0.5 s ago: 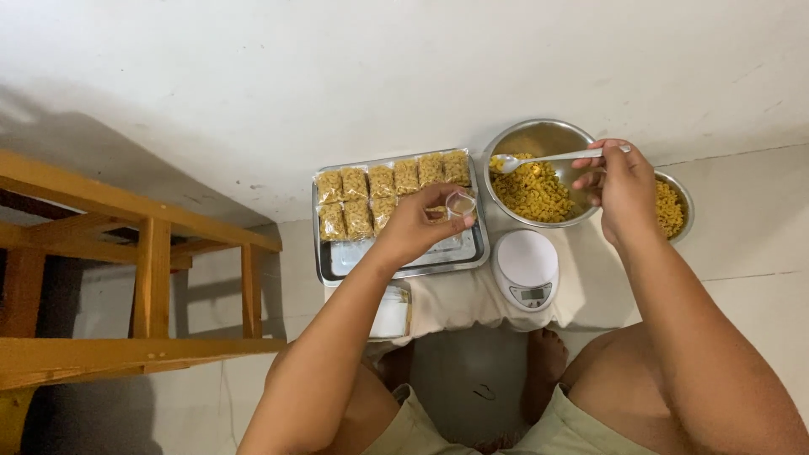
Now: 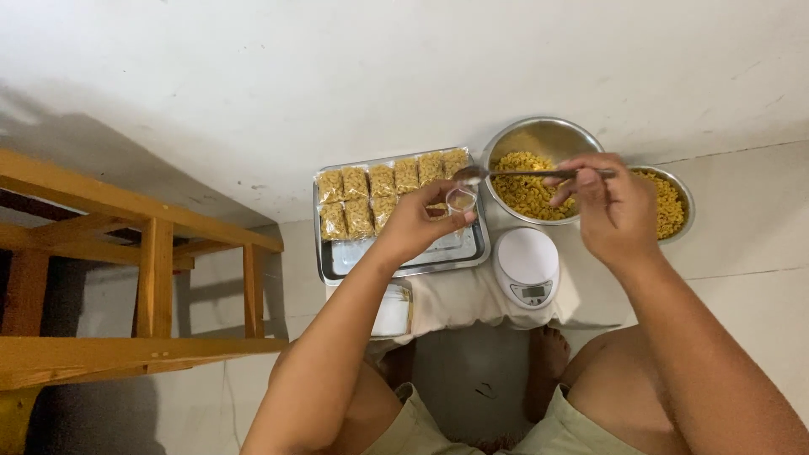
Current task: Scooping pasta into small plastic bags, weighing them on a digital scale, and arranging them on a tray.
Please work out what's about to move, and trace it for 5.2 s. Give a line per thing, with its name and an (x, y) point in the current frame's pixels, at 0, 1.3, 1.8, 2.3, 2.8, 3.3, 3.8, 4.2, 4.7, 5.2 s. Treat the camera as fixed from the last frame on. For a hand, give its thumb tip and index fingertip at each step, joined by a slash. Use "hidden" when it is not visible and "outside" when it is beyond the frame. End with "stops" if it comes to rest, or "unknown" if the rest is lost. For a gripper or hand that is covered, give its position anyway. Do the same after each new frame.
metal spoon: (533, 173) (569, 180) (561, 182) (566, 178) (564, 149) (551, 144) (561, 175) (556, 179) (561, 177) (558, 150)
small clear plastic bag: (461, 202) (450, 191) (450, 191) (451, 192) (458, 197) (455, 199) (451, 196) (451, 196) (451, 196) (457, 199)
left hand: (475, 218)/(464, 188) (461, 204)/(451, 180) (461, 208)/(450, 180) (462, 206)/(451, 179) (468, 208)/(462, 181) (467, 208)/(459, 184) (463, 207)/(457, 185) (461, 209)/(454, 184) (464, 209)/(455, 183) (467, 211)/(462, 183)
right hand: (582, 167)/(565, 168) (610, 165)/(594, 171) (591, 166)/(575, 175) (607, 165)/(589, 170) (614, 135)/(597, 139) (610, 137)/(583, 141) (589, 162)/(576, 171) (591, 169)/(576, 174) (600, 165)/(584, 171) (608, 138)/(591, 141)

